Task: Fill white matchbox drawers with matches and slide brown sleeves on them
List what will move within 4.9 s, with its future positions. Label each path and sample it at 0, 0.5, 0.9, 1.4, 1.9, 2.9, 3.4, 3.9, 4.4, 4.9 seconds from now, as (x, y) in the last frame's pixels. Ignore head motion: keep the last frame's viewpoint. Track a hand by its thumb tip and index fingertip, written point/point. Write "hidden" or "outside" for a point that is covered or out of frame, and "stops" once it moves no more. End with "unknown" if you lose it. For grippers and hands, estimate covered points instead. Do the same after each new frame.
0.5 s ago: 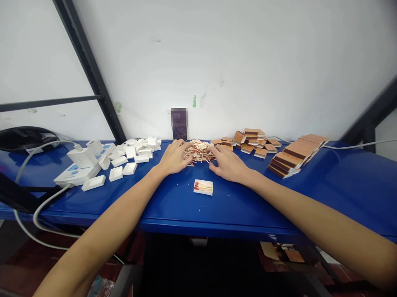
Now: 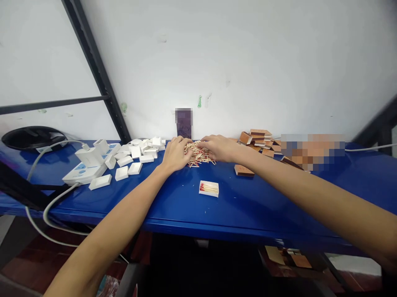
left hand: (190, 149)/(192, 144) (190, 149)/(192, 147) (193, 152)/(196, 152) (196, 158)/(205, 161) (201, 165)/(204, 166) (204, 171)/(211, 173) (203, 171)/(207, 171) (206, 171)/(205, 172) (198, 166)/(204, 169) (199, 170)/(203, 173)
right hand: (211, 152)/(199, 149) (209, 151)/(202, 152) (211, 152)/(203, 152) (211, 168)/(205, 170) (224, 163)/(218, 164) (220, 171)/(219, 173) (221, 172)/(217, 176) (221, 176)/(216, 179) (213, 174)/(210, 178) (212, 172)/(207, 174)

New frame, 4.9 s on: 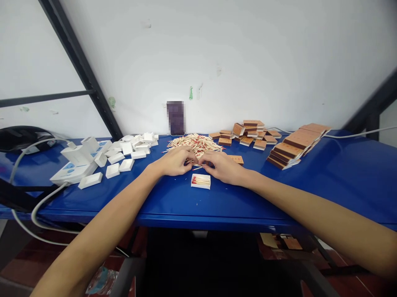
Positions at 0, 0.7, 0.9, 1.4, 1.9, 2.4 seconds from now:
left hand: (191, 164)/(196, 167) (201, 167)/(199, 169) (194, 168)/(195, 169) (195, 168)/(199, 170) (193, 167)/(196, 168) (199, 170)/(199, 173)
right hand: (204, 166)/(200, 167) (207, 168)/(203, 169) (210, 169)/(206, 169) (212, 167)/(209, 170) (206, 165)/(203, 164) (207, 165)/(205, 166)

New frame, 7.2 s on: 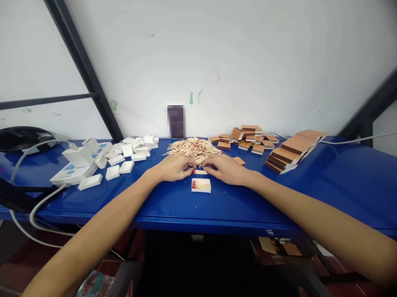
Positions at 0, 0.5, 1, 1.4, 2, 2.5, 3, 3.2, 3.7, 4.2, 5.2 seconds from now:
left hand: (190, 171)/(194, 173) (191, 167)/(195, 170) (188, 168)/(196, 170) (187, 170)/(196, 172) (187, 167)/(196, 168) (190, 167)/(193, 167) (195, 167)/(196, 167) (200, 170)/(200, 167) (197, 164)/(197, 164) (191, 166)/(198, 170) (193, 165)/(194, 167)
right hand: (204, 168)/(202, 170) (203, 168)/(203, 171) (203, 168)/(203, 172) (203, 170)/(203, 173) (209, 166)/(199, 164) (207, 167)/(202, 169) (211, 165)/(207, 167) (213, 161)/(209, 162) (209, 164)/(203, 162) (209, 166)/(203, 166) (206, 161)/(203, 163)

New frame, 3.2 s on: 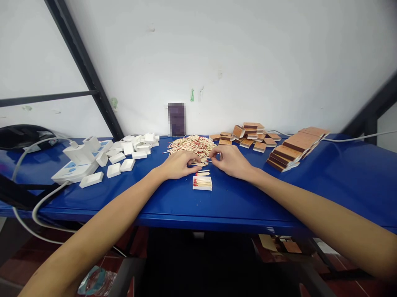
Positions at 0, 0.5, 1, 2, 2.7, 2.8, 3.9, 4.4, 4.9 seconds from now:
left hand: (201, 167)/(201, 165) (198, 162)/(198, 162) (192, 164)/(199, 168) (194, 162)/(195, 165) (192, 163)/(194, 166) (192, 164)/(194, 166) stops
right hand: (214, 159)/(210, 160) (210, 162)/(204, 159) (210, 164)/(204, 164) (207, 159)/(204, 161) (211, 167)/(213, 171) (210, 167)/(212, 171) (209, 165)/(201, 167) (211, 166)/(202, 169) (212, 165)/(204, 169)

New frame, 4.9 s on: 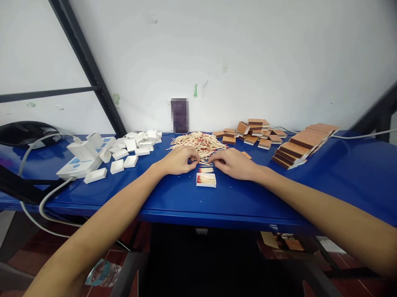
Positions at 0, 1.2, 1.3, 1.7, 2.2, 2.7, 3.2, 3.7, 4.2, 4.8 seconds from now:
left hand: (195, 163)/(199, 165) (202, 165)/(201, 167) (203, 165)/(201, 167) (206, 167)/(203, 169) (204, 167)/(201, 167) (205, 166)/(202, 166) (205, 165)/(201, 165) (205, 165)/(201, 166) (206, 169)/(200, 171) (200, 174)/(201, 180)
right hand: (216, 162)/(208, 166) (205, 172)/(208, 170) (206, 173)/(209, 170) (207, 168)/(210, 169) (207, 166)/(204, 167) (210, 166)/(206, 168) (210, 167)/(206, 166) (210, 167)/(206, 166) (212, 171)/(207, 171) (208, 179)/(204, 182)

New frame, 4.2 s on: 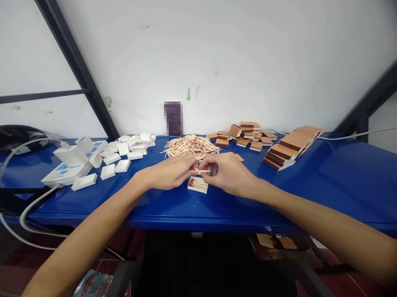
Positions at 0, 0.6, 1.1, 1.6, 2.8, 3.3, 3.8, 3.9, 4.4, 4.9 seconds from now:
small bunch of red-tipped matches: (202, 172) (198, 180) stops
left hand: (199, 172)/(193, 174) (193, 177)/(194, 184) (191, 179)/(196, 184) (193, 181)/(195, 183) unknown
right hand: (205, 174)/(200, 174) (202, 182)/(198, 186) (201, 183)/(198, 184) (207, 175)/(201, 178) (199, 181)/(199, 175) (205, 162)/(198, 164) (205, 166)/(197, 168) (203, 165)/(198, 168) (202, 166)/(196, 168) (203, 166)/(204, 169)

